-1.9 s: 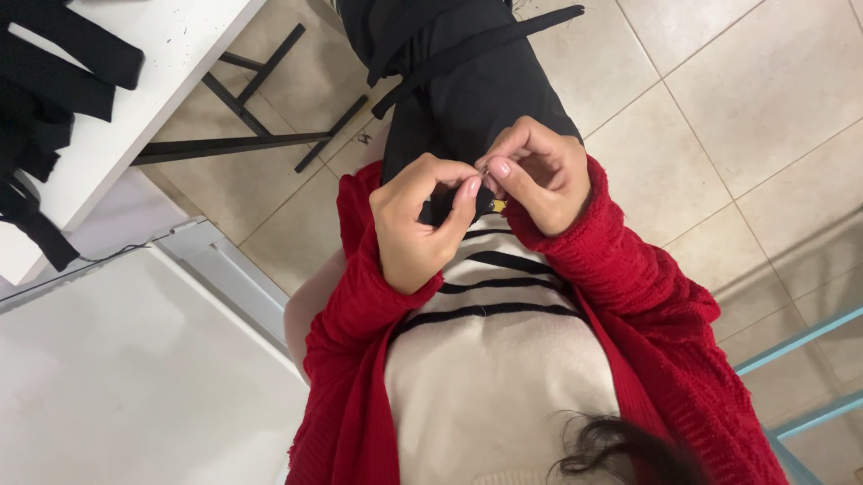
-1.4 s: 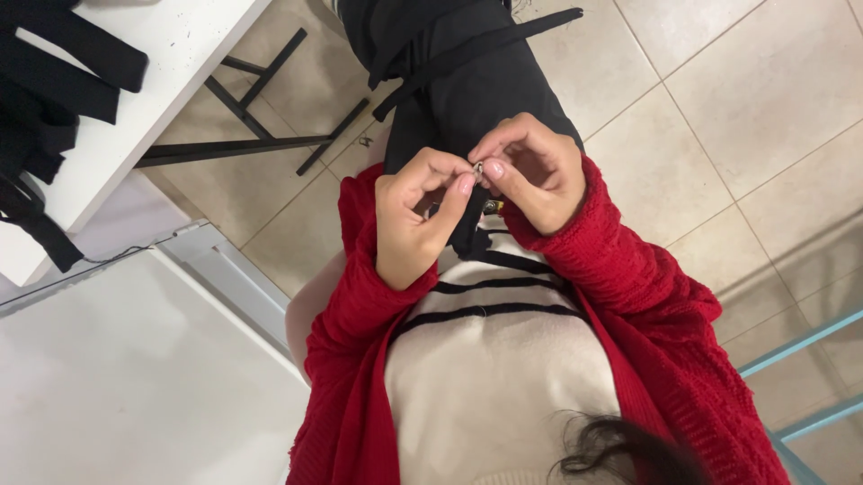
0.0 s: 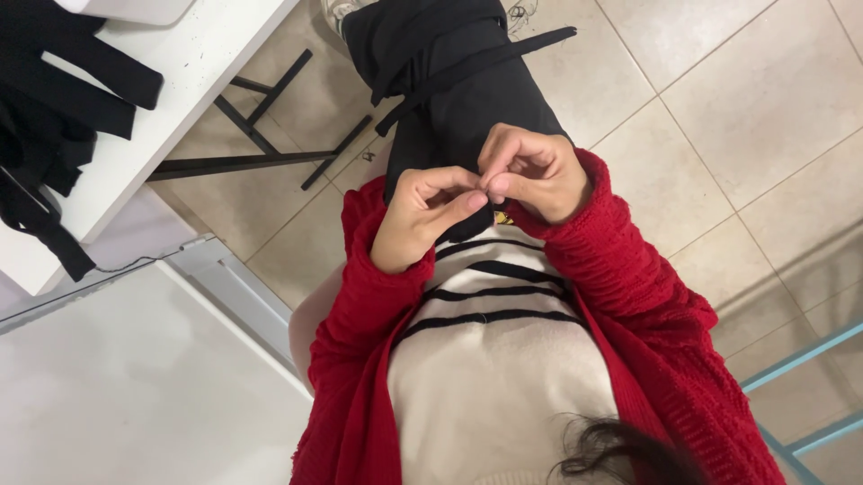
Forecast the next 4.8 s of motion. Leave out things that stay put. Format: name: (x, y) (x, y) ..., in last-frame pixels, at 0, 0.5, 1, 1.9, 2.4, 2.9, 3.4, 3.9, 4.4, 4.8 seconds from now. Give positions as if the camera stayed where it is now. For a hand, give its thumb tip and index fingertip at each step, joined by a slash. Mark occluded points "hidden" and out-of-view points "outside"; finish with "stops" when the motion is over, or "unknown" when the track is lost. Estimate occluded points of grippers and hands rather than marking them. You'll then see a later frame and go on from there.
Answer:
black fabric strap with small metal fastener: (469, 220) (466, 215) (422, 203) (414, 187) (475, 230) (466, 207) (431, 186) (408, 190) (410, 175) (411, 175)
dark metal thread snips: hidden hidden hidden (442, 142) (466, 171) (453, 138) (525, 129) (472, 166) (472, 168) (469, 161)
left hand: (489, 190)/(501, 194) (484, 184)/(491, 185) (419, 166)/(432, 148) (397, 144)/(392, 139) (431, 193)/(444, 175) (421, 181)/(423, 177) (442, 164)/(446, 155) (421, 155)/(437, 144) (423, 155)/(434, 127) (426, 156)/(435, 129)
right hand: (490, 182)/(488, 184) (490, 169)/(483, 174) outside (401, 171)/(403, 141) (456, 209)/(445, 206) (444, 164)/(430, 155) (462, 138)/(463, 138) (470, 176)/(457, 187) (463, 168)/(449, 190) (458, 162)/(449, 193)

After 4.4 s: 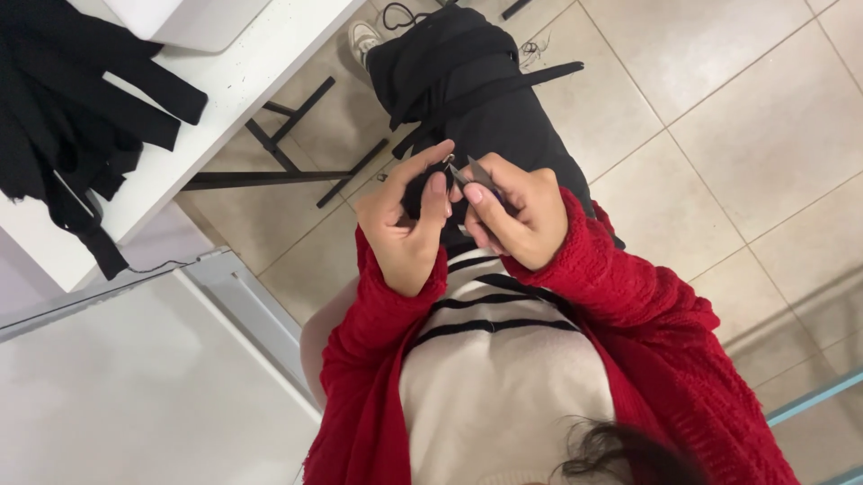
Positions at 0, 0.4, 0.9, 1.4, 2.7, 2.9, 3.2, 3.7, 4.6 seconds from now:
dark metal thread snips: (481, 185) (479, 179) (478, 177) (480, 177) (478, 162) (478, 155) (474, 159) (474, 174) (475, 174)
right hand: (472, 184)/(459, 205) (469, 179)/(459, 208) (468, 176)/(459, 205) (468, 176)/(460, 204) (478, 160)/(465, 179) (485, 150)/(484, 163) (477, 155)/(465, 174) (483, 159)/(454, 162) (483, 166)/(452, 164)

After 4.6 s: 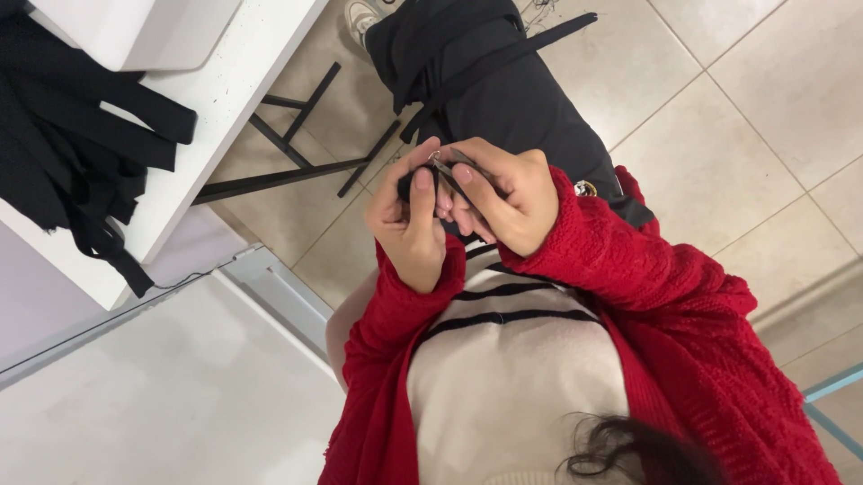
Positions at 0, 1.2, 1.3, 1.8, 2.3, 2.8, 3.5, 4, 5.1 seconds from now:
black fabric strap with small metal fastener: (410, 186) (417, 188) (419, 188) (447, 202) (449, 209) (424, 198) (445, 233) (426, 236) (440, 231)
dark metal thread snips: (456, 171) (455, 166) (452, 163) (462, 163) (471, 181) (486, 154) (518, 219) (515, 186) (489, 167)
left hand: (423, 173)/(433, 145) (426, 170)/(437, 144) (427, 169)/(437, 143) (434, 173)/(448, 153) (439, 172)/(451, 153) (439, 169)/(441, 161) (461, 208)/(462, 205) (440, 201)/(443, 204) (444, 201)/(440, 191)
right hand: (463, 162)/(431, 163) (460, 155)/(440, 160) (459, 155)/(443, 163) (467, 159)/(466, 178) (459, 151)/(456, 199) (443, 153)/(442, 151) (483, 208)/(471, 212) (463, 202)/(468, 191) (487, 169)/(472, 188)

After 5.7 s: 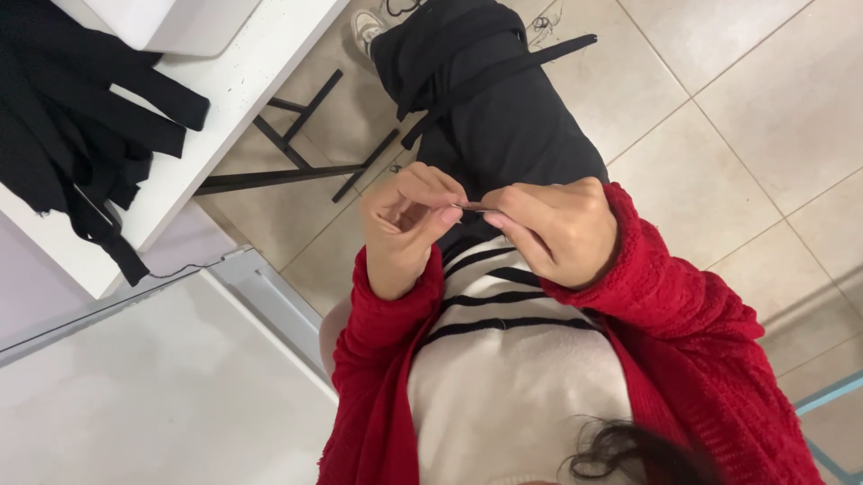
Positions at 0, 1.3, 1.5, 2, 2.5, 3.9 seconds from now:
black fabric strap with small metal fastener: (461, 226) (467, 228) (469, 224) (472, 221) (483, 231) (443, 209)
dark metal thread snips: (480, 209) (481, 209) (483, 202) (479, 186) (477, 174) (490, 177)
left hand: (460, 206)/(456, 202) (457, 210)/(456, 205) (456, 204)/(455, 196) (455, 193)/(454, 180) (455, 192)/(451, 178) (436, 184)/(444, 181)
right hand: (492, 210)/(482, 216) (494, 211)/(481, 219) (491, 202)/(479, 211) (484, 189)/(470, 200) (478, 177)/(480, 212) (454, 198)/(453, 182)

